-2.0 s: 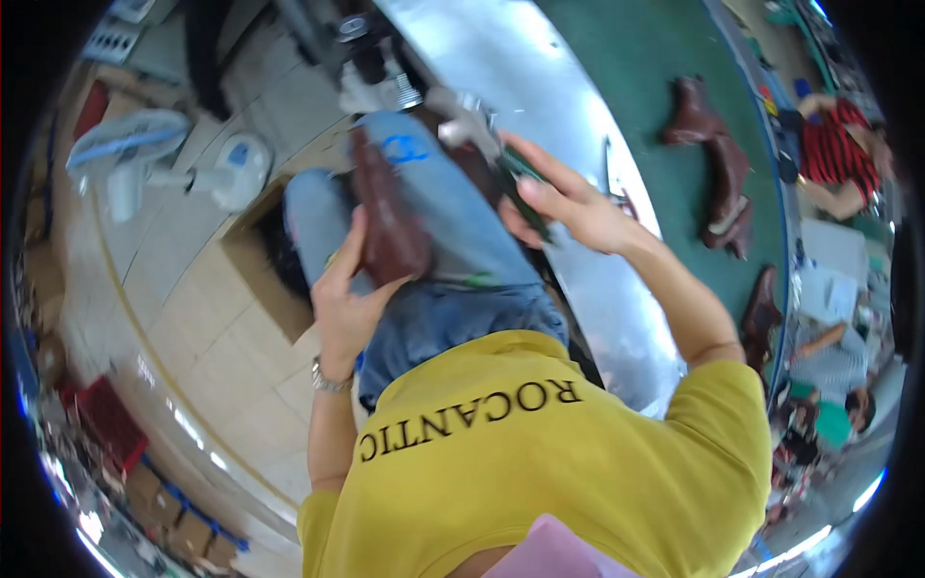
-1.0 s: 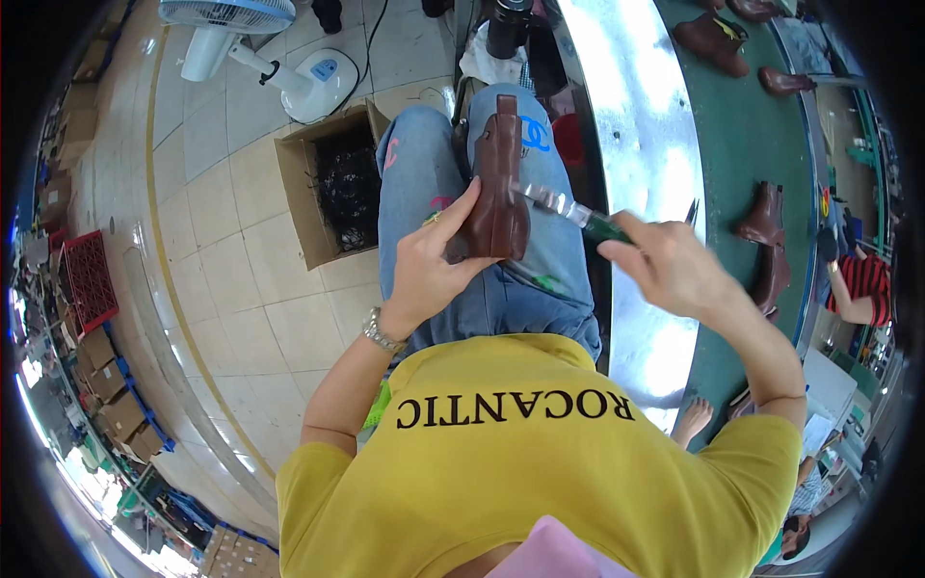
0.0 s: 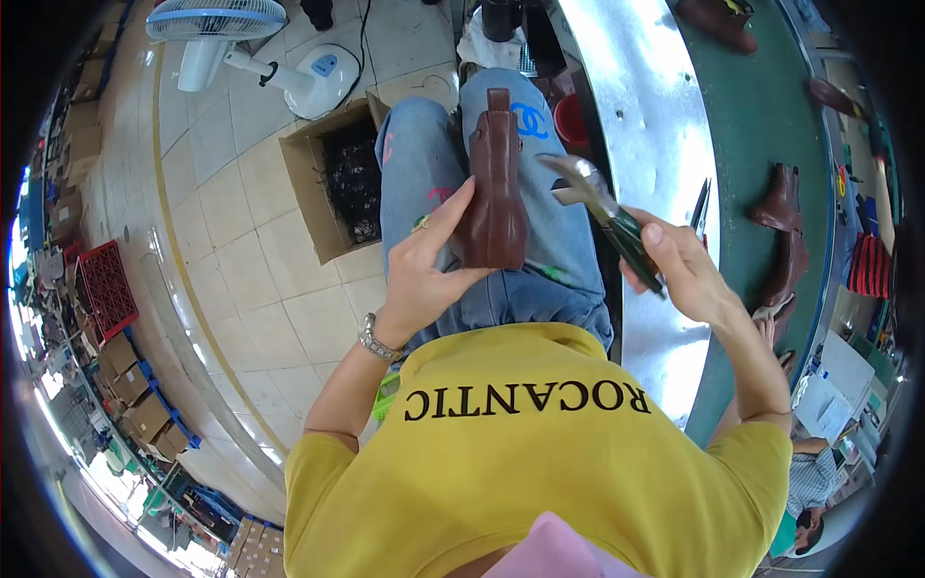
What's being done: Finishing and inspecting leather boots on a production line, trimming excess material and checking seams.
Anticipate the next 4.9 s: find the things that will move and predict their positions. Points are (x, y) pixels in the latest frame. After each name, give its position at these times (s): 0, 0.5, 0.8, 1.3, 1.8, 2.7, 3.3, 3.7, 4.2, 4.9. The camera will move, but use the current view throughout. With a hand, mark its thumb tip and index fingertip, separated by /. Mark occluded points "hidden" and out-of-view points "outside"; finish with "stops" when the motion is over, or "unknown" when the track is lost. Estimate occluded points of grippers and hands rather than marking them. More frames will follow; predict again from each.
brown leather ankle boot: (494, 188) (506, 193) (497, 186) (439, 185) (450, 182) (458, 203) (491, 186) (478, 190) (474, 196) (482, 182)
green-handled lasting pliers: (607, 214) (583, 252) (574, 201) (620, 213) (647, 177) (647, 177) (647, 177) (647, 177) (652, 153) (535, 143)
left hand: (497, 267)/(474, 181) (510, 271)/(497, 184) (507, 256)/(490, 171) (429, 230)/(417, 192) (454, 184)/(446, 153) (459, 154)/(463, 146) (447, 101)/(446, 84) (441, 106)/(440, 93) (452, 109)/(454, 83) (450, 97)/(456, 80)
right hand: (629, 240)/(608, 233) (568, 230)/(564, 269) (558, 210)/(588, 229) (598, 193)/(602, 182) (531, 158)/(559, 120) (474, 116)/(474, 89) (495, 101)/(468, 76) (540, 105)/(530, 92) (650, 163)/(647, 148) (537, 165)/(527, 113)

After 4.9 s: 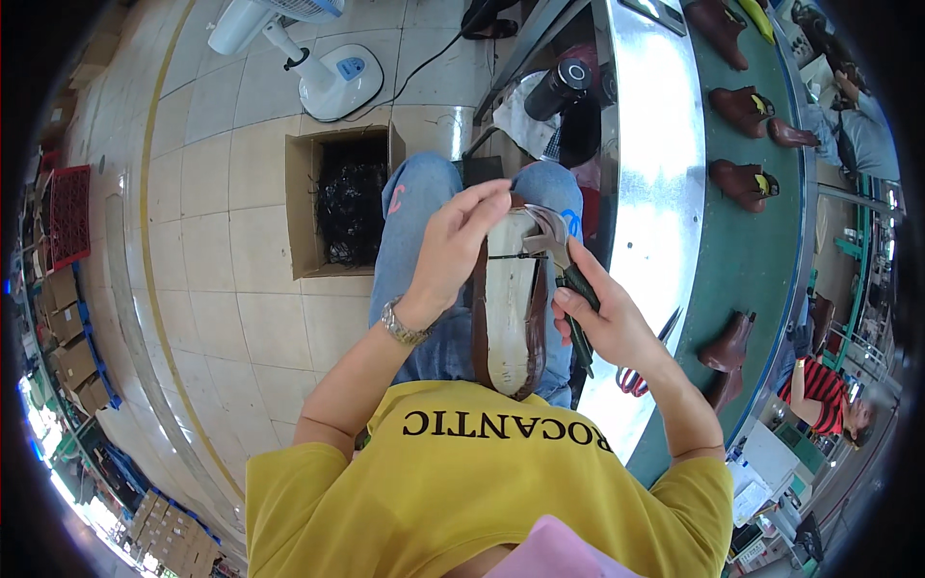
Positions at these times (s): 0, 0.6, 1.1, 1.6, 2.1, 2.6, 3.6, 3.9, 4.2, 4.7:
brown leather ankle boot: (510, 296) (512, 293) (502, 288) (492, 282) (487, 283) (504, 284) (504, 253) (513, 252) (512, 254) (565, 204)
green-handled lasting pliers: (565, 275) (567, 213) (607, 216) (642, 255) (642, 255) (642, 255) (642, 255) (642, 255) (642, 255) (650, 232)
red-handled scissors: (640, 368) (640, 368) (640, 368) (646, 348) (646, 348) (545, 345) (656, 344) (662, 342) (659, 345) (649, 358)
left hand: (507, 207)/(514, 187) (512, 214)/(508, 187) (491, 239)/(476, 182) (482, 272)/(456, 261) (463, 261)/(437, 277) (483, 275)/(458, 291) (510, 203)/(503, 184) (529, 200)/(531, 176) (531, 199)/(542, 172) (570, 188)/(583, 167)
right hand: (562, 297)/(564, 239) (574, 253)/(568, 185) (590, 253)/(614, 194) (640, 330)/(660, 328) (639, 351)/(638, 354) (550, 337)/(534, 370) (623, 333)/(643, 336) (627, 329)/(646, 330) (626, 327)/(645, 328) (617, 237)/(647, 237)

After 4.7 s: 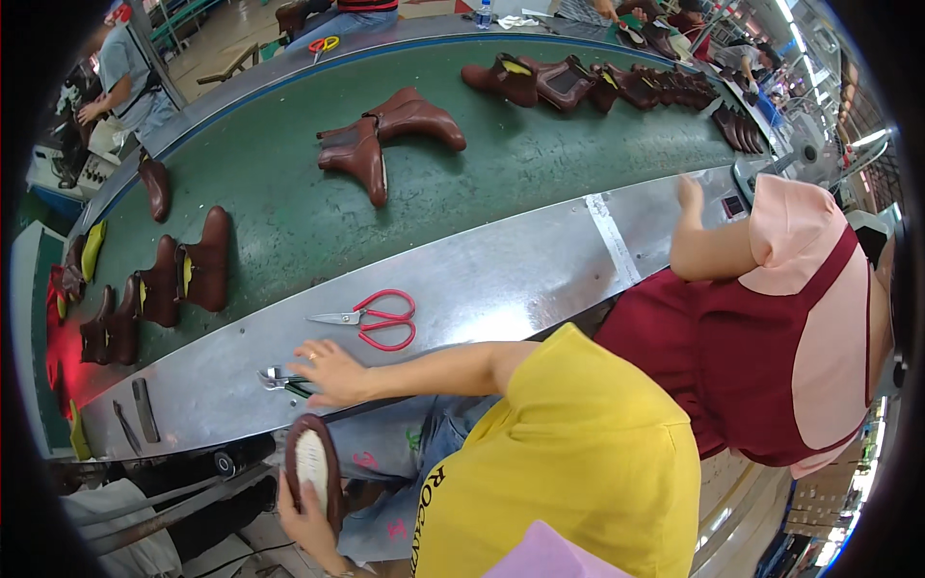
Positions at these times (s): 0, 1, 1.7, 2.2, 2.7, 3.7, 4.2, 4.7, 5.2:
brown leather ankle boot: (314, 474) (302, 477) (321, 476) (318, 475) (321, 487) (309, 495) (314, 494) (395, 532) (393, 520)
green-handled lasting pliers: (289, 383) (286, 458) (263, 469) (267, 453) (269, 501) (286, 539) (294, 449) (384, 535) (400, 541)
left hand: (300, 487)/(284, 473) (334, 468)/(262, 487) (345, 457)/(299, 470) (336, 464)/(301, 471) (334, 470)/(301, 475) (352, 505)/(301, 534) (359, 507)/(305, 550) (403, 548)/(414, 545) (399, 544)/(381, 521)
right hand: (316, 391)/(297, 367) (309, 450)/(281, 449) (296, 448)/(253, 446) (299, 439)/(247, 446) (298, 465)/(243, 486) (324, 509)/(274, 527) (325, 427)/(268, 430) (407, 505)/(372, 514) (418, 503)/(386, 534)

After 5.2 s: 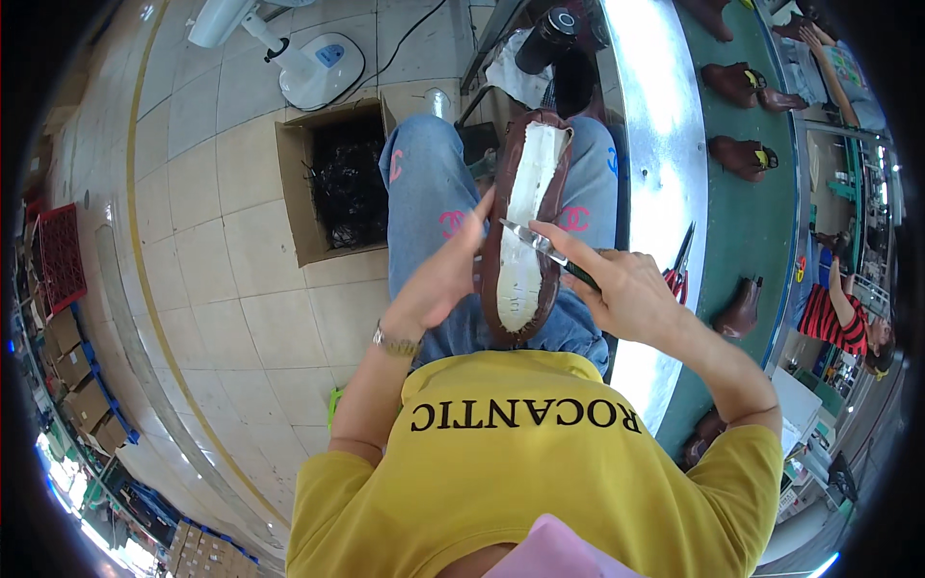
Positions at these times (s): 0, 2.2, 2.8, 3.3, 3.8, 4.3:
brown leather ankle boot: (526, 224) (494, 208) (482, 224) (515, 226) (542, 254) (537, 215)
green-handled lasting pliers: (554, 253) (509, 290) (657, 194) stops
left hand: (497, 222)/(500, 192) (498, 305)/(498, 291) (539, 246)/(506, 173) (538, 290)/(524, 180) (538, 270)/(581, 216) (612, 203)/(578, 120)
right hand: (572, 283)/(541, 222) (554, 303)/(490, 264) (645, 210)/(666, 178) (625, 210)/(636, 175) (596, 316)/(595, 264) (592, 325)/(602, 256)

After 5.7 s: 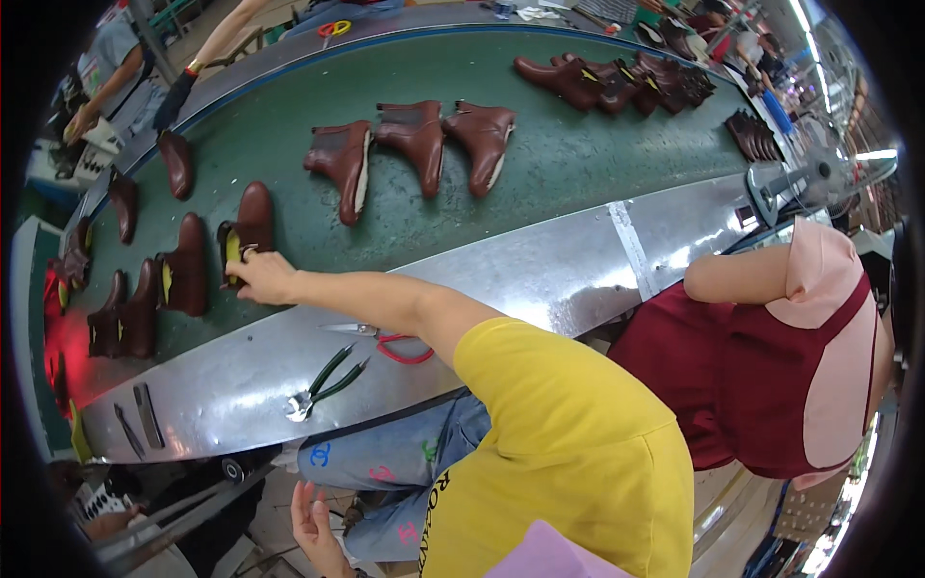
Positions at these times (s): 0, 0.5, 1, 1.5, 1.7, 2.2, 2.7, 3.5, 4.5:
green-handled lasting pliers: (324, 384) (324, 384) (324, 384) (310, 383) (312, 398) (340, 528) (342, 516) (281, 561) (311, 401)
brown leather ankle boot: (249, 231) (211, 510) (356, 559) (392, 572) (385, 568) outside (364, 571) (364, 567) (378, 569)
left hand: (316, 503)/(299, 484) (346, 503)/(274, 490) (423, 517)/(348, 519) outside/(394, 564) (371, 558)/(369, 541) (336, 557)/(321, 558) (321, 551)/(316, 538) (342, 548)/(313, 543) (345, 554)/(346, 556)
right hand: (242, 301)/(229, 272) (168, 364)/(193, 355) (303, 522)/(305, 514) (323, 380)/(296, 372) (303, 404)/(292, 389) (343, 541)/(325, 516) (353, 526)/(325, 516) (313, 551)/(270, 568) (352, 314)/(330, 296)

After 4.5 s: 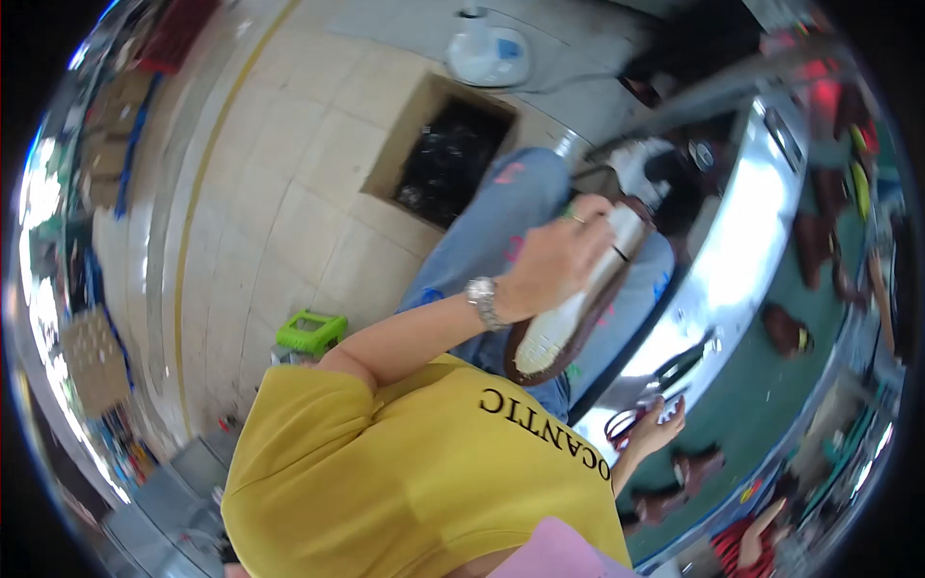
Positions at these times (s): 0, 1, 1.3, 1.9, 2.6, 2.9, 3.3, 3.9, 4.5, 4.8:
green-handled lasting pliers: (682, 361) (682, 361) (682, 361) (682, 361) (707, 341) (717, 332) (730, 320) (678, 337) (734, 317) (743, 314)
red-handled scissors: (636, 419) (597, 376) (657, 360) hidden hidden hidden hidden (623, 450) stops
brown leather ankle boot: (578, 289) (585, 290) (592, 281) (571, 304) (631, 209) (676, 218) (676, 220) (657, 273) (652, 260) (654, 258)
left hand: (609, 246)/(603, 238) (607, 259)/(612, 245) (623, 248)/(621, 231) (582, 180)/(584, 148) (657, 295)/(685, 279) (712, 242)/(710, 232) (698, 216)/(693, 211) (647, 300)/(692, 266) (646, 288)/(686, 261) (647, 288)/(687, 262)
right hand: (659, 400)/(680, 400) (608, 356)/(578, 370) (660, 365)/(638, 369) (693, 337)/(691, 331) (657, 244)/(667, 223) (669, 262)/(684, 237) (705, 326)/(726, 300) (667, 345)/(702, 315) (720, 320)/(757, 291) (718, 320)/(764, 285)

